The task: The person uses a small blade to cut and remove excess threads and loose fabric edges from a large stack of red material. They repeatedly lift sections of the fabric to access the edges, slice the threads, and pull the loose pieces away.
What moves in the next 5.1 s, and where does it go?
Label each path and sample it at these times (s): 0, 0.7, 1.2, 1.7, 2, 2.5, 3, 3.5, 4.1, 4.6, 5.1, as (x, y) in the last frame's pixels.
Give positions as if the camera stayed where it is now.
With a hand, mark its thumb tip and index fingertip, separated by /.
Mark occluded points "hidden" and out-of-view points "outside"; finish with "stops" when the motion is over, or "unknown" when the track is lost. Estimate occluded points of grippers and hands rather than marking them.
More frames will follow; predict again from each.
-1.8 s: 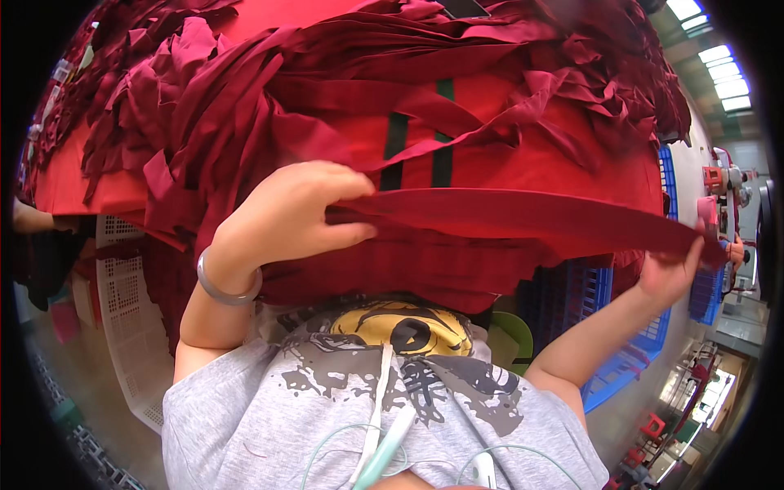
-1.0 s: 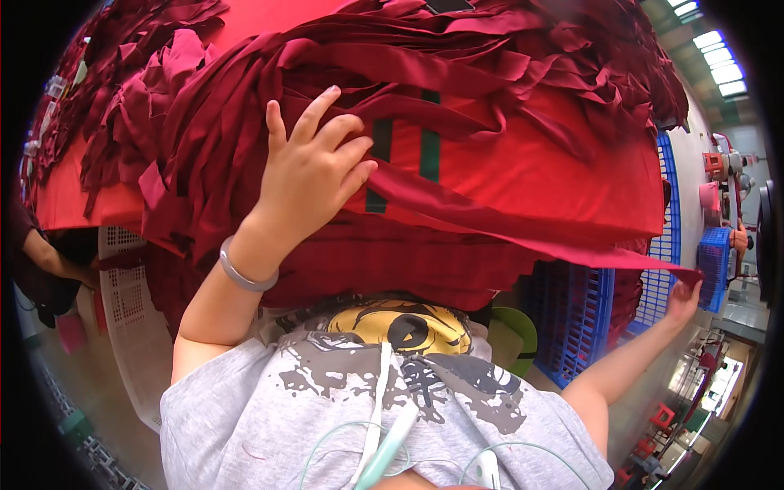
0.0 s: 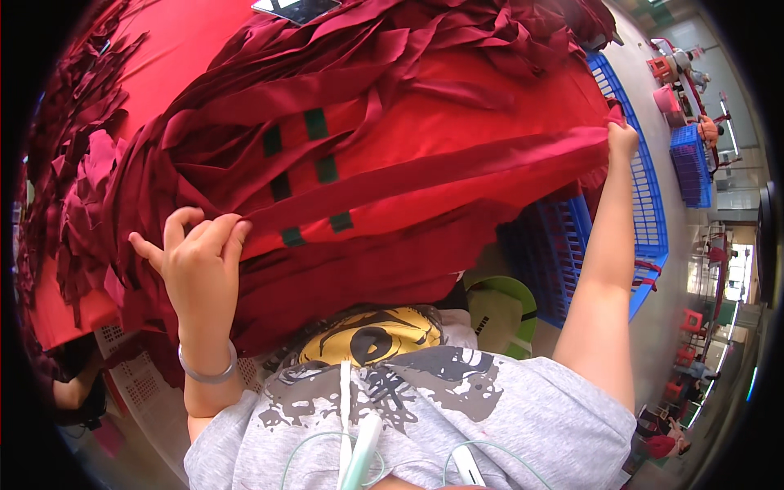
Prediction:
orange-handled thread snips: (581, 135) (393, 144) (343, 225) (336, 231) (341, 194) (336, 198) (353, 198) (344, 224) (331, 188) (318, 207) (411, 204)
dark red fabric strip: (392, 180) (376, 199) (360, 206) (349, 210) (336, 216) (335, 218) (341, 214) (339, 217) (341, 215) (322, 224) (343, 270)
left hand: (242, 224)/(234, 221) (309, 265)/(305, 219) (332, 261)/(326, 216) (327, 261)/(310, 214) (325, 263)/(309, 217) (324, 265)/(311, 219) (327, 265)/(321, 223) (327, 265)/(324, 226) (327, 267)/(320, 222) (322, 241)/(309, 213) (305, 305)/(287, 301)
right hand: (606, 114)/(618, 122) (418, 186)/(409, 143) (360, 253)/(349, 221) (353, 255)/(337, 227) (350, 225)/(342, 190) (345, 227)/(335, 193) (357, 229)/(354, 194) (362, 251)/(347, 219) (348, 208)/(338, 188) (328, 215)/(330, 208) (376, 216)/(416, 234)

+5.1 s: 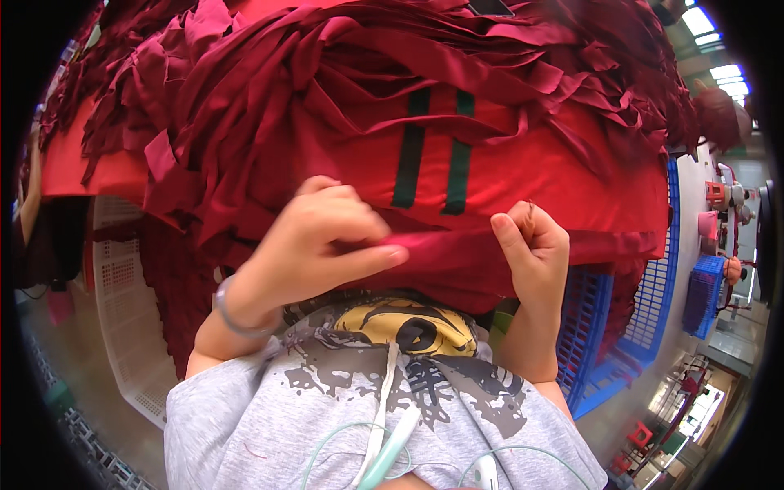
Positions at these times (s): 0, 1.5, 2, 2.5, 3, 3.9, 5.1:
orange-handled thread snips: (528, 220) hidden hidden (670, 237) hidden hidden (460, 176)
dark red fabric strip: hidden (469, 193) (455, 194) (460, 168) (466, 168) (474, 191) (441, 189)
left hand: (396, 267)/(375, 255) (300, 159)/(302, 144) (232, 160)/(237, 158) (243, 153)/(244, 150) (340, 169)/(346, 136) (319, 202)/(355, 159) (417, 238)/(425, 187)
right hand: (494, 216)/(518, 247) (685, 231)/(682, 216) (703, 235)/(698, 226) (668, 224)/(667, 226) (652, 204)/(652, 215) (625, 181)/(636, 173) (451, 209)/(461, 178)

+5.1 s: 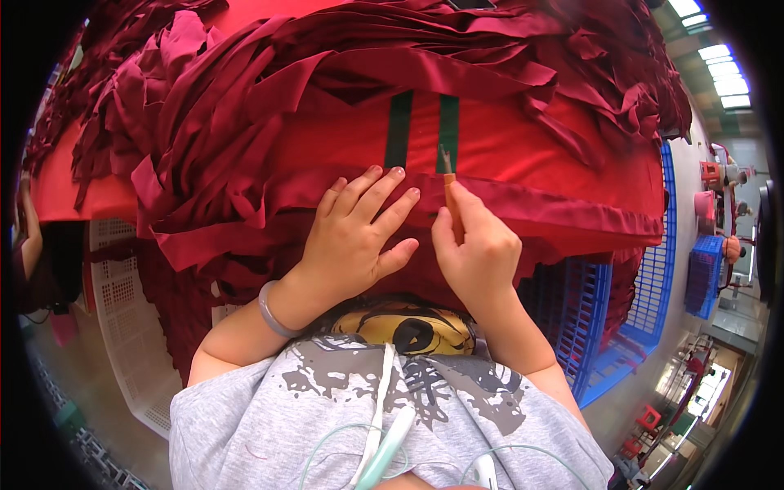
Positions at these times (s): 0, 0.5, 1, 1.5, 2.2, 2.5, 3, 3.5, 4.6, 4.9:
orange-handled thread snips: (450, 179) (441, 188) (427, 196) (436, 200) (458, 179) (417, 174) (549, 220) (545, 243) hidden hidden
dark red fabric strip: (431, 192) (430, 193) (437, 191) (444, 192) (427, 194) (420, 195) (431, 252) hidden hidden hidden
dark red fabric strip: hidden hidden hidden hidden hidden hidden hidden hidden (450, 182) (468, 178)
right hand: (442, 213)/(450, 181) (442, 216)/(445, 186) (431, 225)/(433, 198) (441, 232)/(443, 201) (464, 202)/(471, 171) (433, 184)/(435, 177) (510, 195)/(523, 223) (506, 216)/(526, 248) (690, 287)/(688, 273) (680, 351)/(680, 344)

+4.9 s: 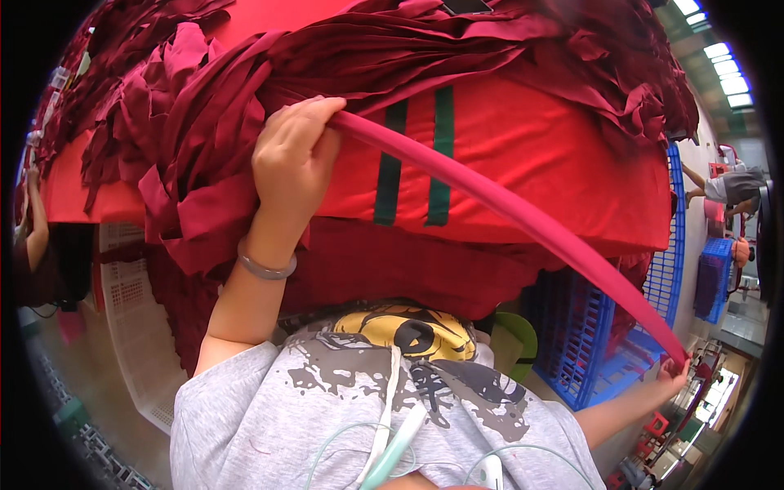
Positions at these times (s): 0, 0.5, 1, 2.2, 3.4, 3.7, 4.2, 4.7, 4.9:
orange-handled thread snips: hidden hidden hidden (427, 213) (455, 197) (441, 196) (419, 180) (497, 214) (523, 242)
dark red fabric strip: (472, 184) (457, 200) (481, 211) (446, 202) (437, 200) (432, 201) (419, 204) (429, 254) (404, 259)
left hand: (323, 127)/(340, 105) (287, 171)/(255, 186) (277, 175)/(288, 150) (404, 237)/(408, 194) (404, 236)/(418, 203) (403, 237)/(418, 204) (403, 232)/(406, 196) (390, 256)/(384, 248) (288, 242)/(282, 231)
right hand: (688, 359)/(688, 351) (679, 263)/(680, 256) (682, 233)/(685, 238) (429, 242)/(433, 212) (448, 222)/(459, 193) (444, 225)/(451, 194) (431, 190)/(437, 187) (464, 216)/(471, 232) (485, 223)/(512, 249)

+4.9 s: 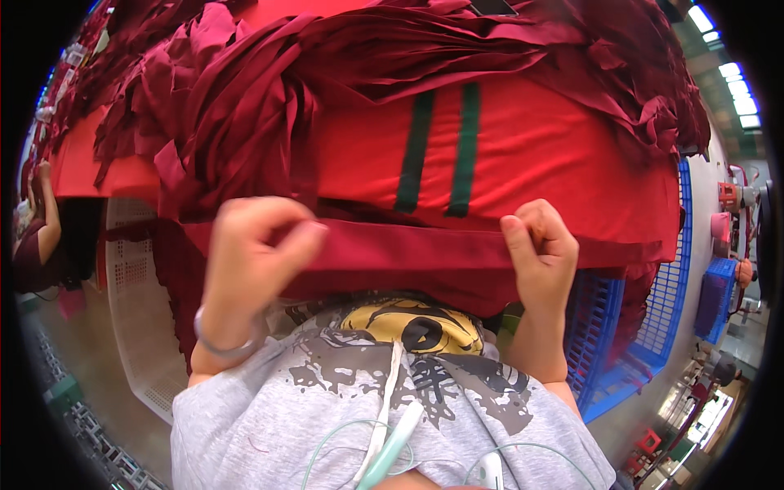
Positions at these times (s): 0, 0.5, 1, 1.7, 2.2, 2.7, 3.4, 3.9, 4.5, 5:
orange-handled thread snips: (540, 239) (560, 248) hidden hidden hidden (474, 168) (464, 185) (496, 144) (449, 178) (458, 176)
dark red fabric strip: hidden (438, 97) (454, 146) (478, 170) (482, 170) (461, 169) (471, 172) stops
left hand: (305, 223)/(299, 212) (399, 131)/(404, 105) (271, 193)/(292, 173) (181, 174)/(198, 155) (392, 211)/(395, 164) (429, 211)/(437, 166) (436, 214)/(445, 173) (436, 212)/(443, 166) (429, 209)/(434, 167) (428, 210)/(440, 170)
right hand: (504, 218)/(529, 246) (521, 228)/(529, 260) (641, 141)/(614, 97) (682, 230)/(680, 227) (664, 209)/(669, 208) (485, 212)/(488, 169) (462, 212)/(468, 187) (487, 179)/(495, 153) (452, 206)/(454, 180) (460, 202)/(464, 177)

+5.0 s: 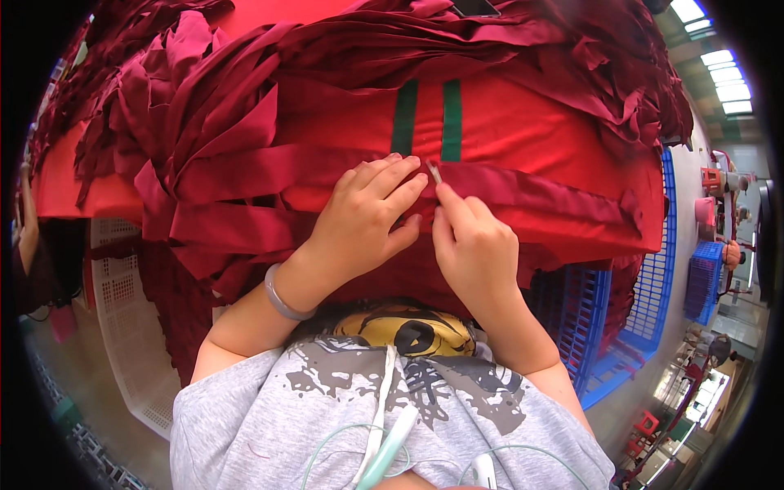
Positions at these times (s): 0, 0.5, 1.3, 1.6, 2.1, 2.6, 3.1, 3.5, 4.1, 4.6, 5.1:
orange-handled thread snips: (439, 181) (452, 161) (449, 168) (421, 156) (444, 248) (584, 235) (533, 240) hidden hidden hidden (422, 180)
dark red fabric strip: (450, 179) (440, 180) (433, 181) (420, 179) (419, 231) (400, 252) hidden hidden hidden hidden hidden
dark red fabric strip: hidden hidden hidden hidden hidden hidden (462, 112) (437, 189) (465, 184) (446, 192) (517, 191)
left hand: (411, 217)/(421, 176) (413, 217)/(427, 182) (411, 217)/(420, 167) (408, 216)/(412, 170) (413, 245)/(405, 235) (140, 176)/(126, 163) (380, 172)/(372, 162) (228, 237)/(219, 211) (191, 166)/(172, 177) (311, 200)/(306, 148) (361, 220)/(383, 181)
right hand: (442, 207)/(444, 182) (452, 196)/(459, 171) (454, 191)/(466, 151) (432, 168)/(437, 165) (423, 239)/(433, 239) (547, 219)/(556, 252) (495, 232)/(478, 254) (620, 171)/(613, 143) (663, 209)/(662, 210) (655, 198)/(653, 203) (433, 226)/(450, 176)

